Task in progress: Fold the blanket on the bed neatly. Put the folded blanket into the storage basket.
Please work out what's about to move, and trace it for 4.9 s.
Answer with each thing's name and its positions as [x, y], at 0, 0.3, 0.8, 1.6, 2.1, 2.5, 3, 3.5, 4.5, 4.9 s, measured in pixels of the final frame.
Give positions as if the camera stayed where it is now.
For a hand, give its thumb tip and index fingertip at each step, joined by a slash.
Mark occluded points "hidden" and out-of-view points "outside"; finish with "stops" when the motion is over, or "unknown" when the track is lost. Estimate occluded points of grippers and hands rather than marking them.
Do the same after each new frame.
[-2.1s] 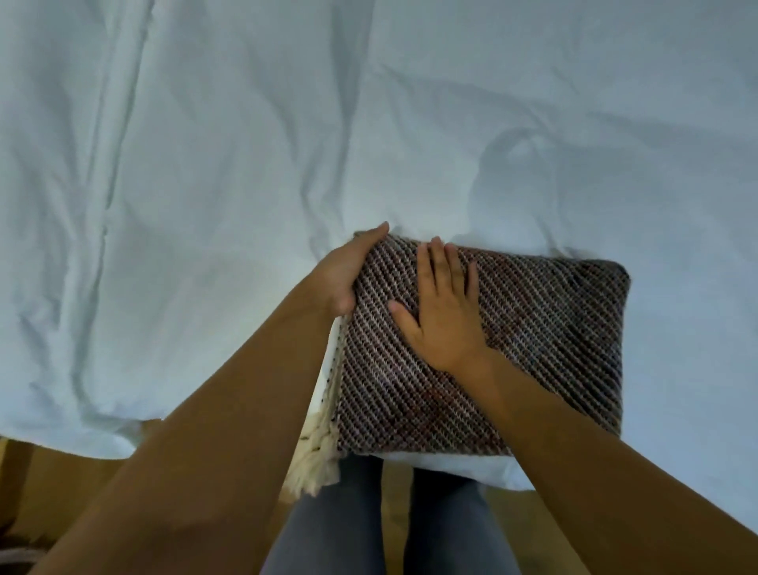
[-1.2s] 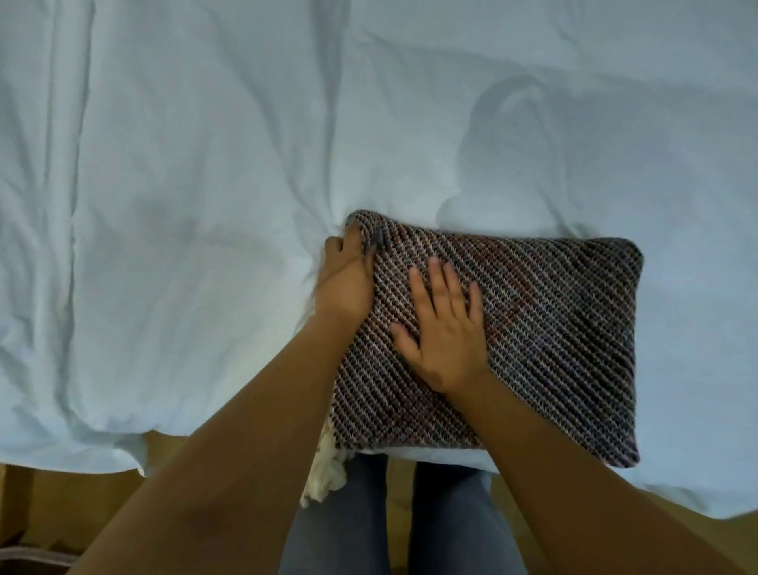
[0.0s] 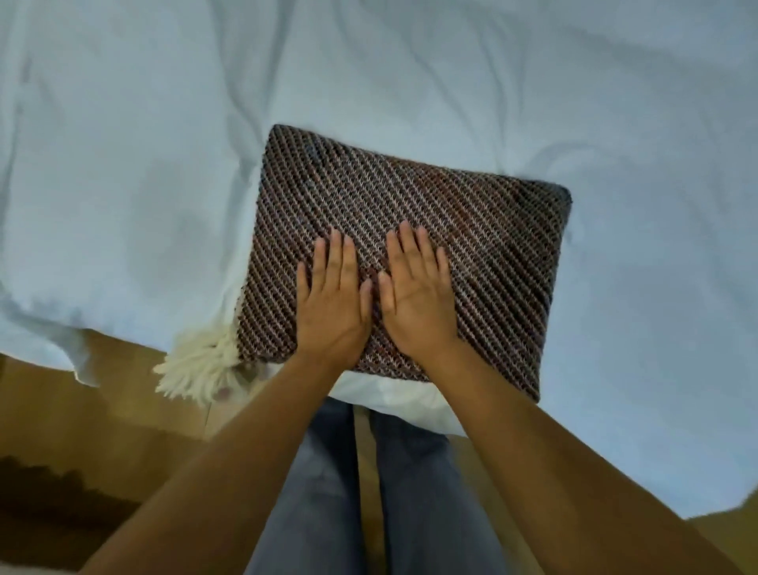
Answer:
folded brown knitted blanket: [403, 263] [403, 260] [398, 272] outside outside outside outside outside outside outside
left hand: [367, 277]/[346, 233] [348, 288]/[318, 243] [325, 237]/[301, 226] outside outside outside outside outside outside outside
right hand: [377, 270]/[388, 225] [444, 296]/[459, 250] [481, 280]/[509, 283] outside outside outside outside outside outside outside

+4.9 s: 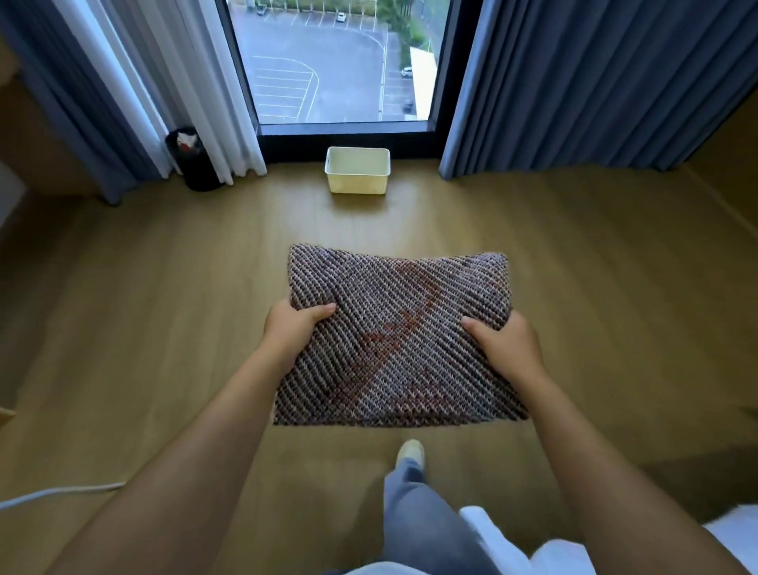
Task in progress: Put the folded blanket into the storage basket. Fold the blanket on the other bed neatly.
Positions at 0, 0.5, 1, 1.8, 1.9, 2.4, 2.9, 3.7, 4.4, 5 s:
folded brown knitted blanket: [399, 339] [400, 172] [379, 89] [380, 94] [377, 113] [359, 167] [358, 176] [352, 160] stops
left hand: [335, 303]/[318, 293] [355, 152]/[348, 155] [345, 72]/[341, 78] [354, 95]/[353, 96] [350, 116]/[350, 116] [336, 166]/[332, 168] [337, 173]/[331, 173] [327, 159]/[315, 159] [345, 106]/[343, 106] [397, 73]/[406, 73]
right hand: [463, 315]/[481, 312] [437, 151]/[448, 156] [406, 78]/[417, 83] [398, 92]/[405, 91] [395, 113]/[399, 110] [376, 169]/[381, 169] [375, 178]/[383, 178] [376, 157]/[384, 151] [363, 102]/[368, 98] [410, 77]/[429, 73]

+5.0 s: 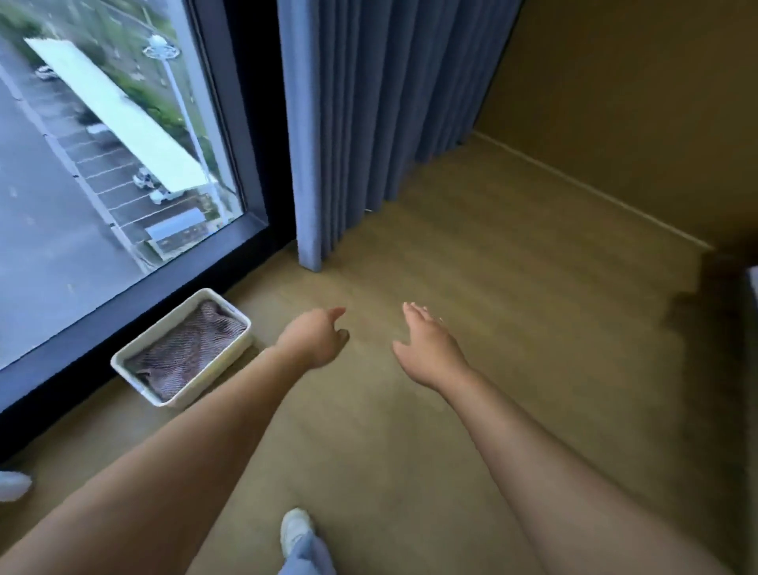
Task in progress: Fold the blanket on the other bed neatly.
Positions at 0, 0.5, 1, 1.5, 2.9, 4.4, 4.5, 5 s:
left hand: [346, 327]/[342, 303] outside outside outside outside outside outside outside
right hand: [395, 334]/[407, 296] outside outside outside outside outside outside outside

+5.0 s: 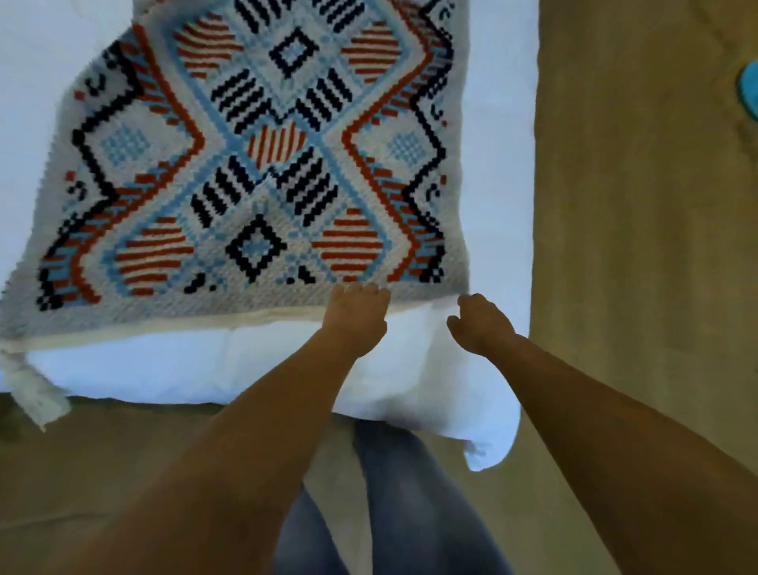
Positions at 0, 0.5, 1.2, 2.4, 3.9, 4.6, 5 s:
geometric patterned blanket with tassels: [278, 113] [281, 151] [287, 152] [302, 54] stops
left hand: [378, 311]/[380, 288] [372, 309]/[381, 280] [378, 421]/[388, 390] [601, 224]/[558, 207] outside outside outside
right hand: [452, 314]/[461, 299] [451, 287]/[450, 280] [481, 425]/[481, 413] [708, 235]/[694, 226] outside outside outside

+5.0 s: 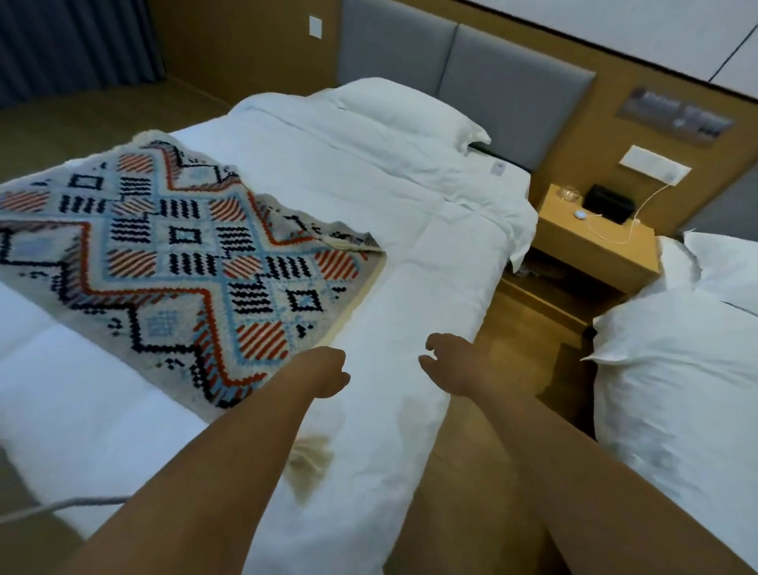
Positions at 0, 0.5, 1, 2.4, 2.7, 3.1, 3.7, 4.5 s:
geometric patterned blanket with tassels: [184, 243] [184, 243] [223, 278] [266, 256] [259, 260] [254, 272] [248, 285] [167, 304]
left hand: [348, 368]/[338, 353] [375, 298]/[363, 291] [368, 303]/[356, 289] [385, 316]/[371, 304] [359, 340]/[343, 328] [275, 424]/[268, 415] [281, 492]/[276, 481] [187, 562]/[190, 551]
right hand: [420, 350]/[427, 343] [404, 277]/[401, 274] [373, 256]/[371, 250] [426, 260]/[432, 269] [385, 285]/[390, 301] [302, 364]/[307, 373] [309, 423]/[311, 425] [264, 481]/[282, 483]

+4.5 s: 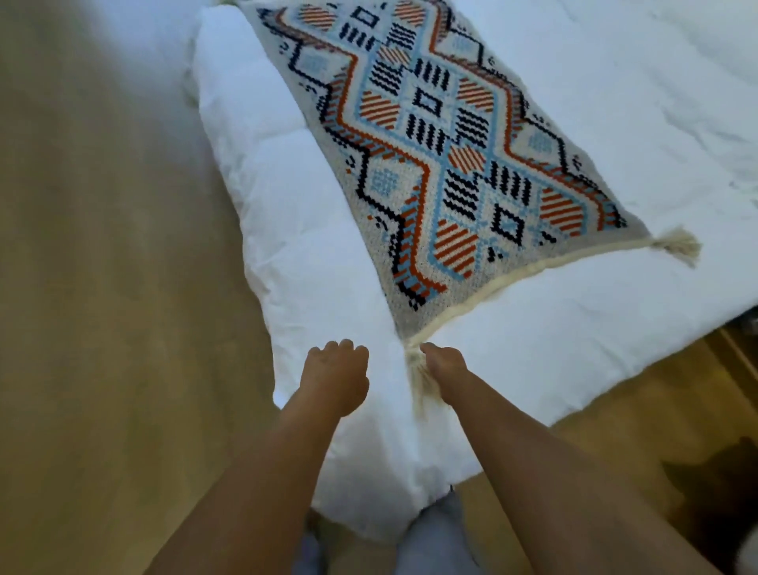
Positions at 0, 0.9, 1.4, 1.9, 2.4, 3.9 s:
geometric patterned blanket with tassels: [438, 130] [447, 148] [417, 117] [363, 45] [353, 16] outside
left hand: [352, 362]/[353, 356] [420, 340]/[408, 310] [378, 277]/[382, 278] [318, 125]/[314, 134] [284, 49]/[279, 58] [351, 8]/[355, 16]
right hand: [421, 345]/[427, 357] [426, 313]/[425, 323] [425, 261]/[422, 277] [390, 133]/[393, 156] [343, 55]/[334, 56] [382, 16]/[374, 12]

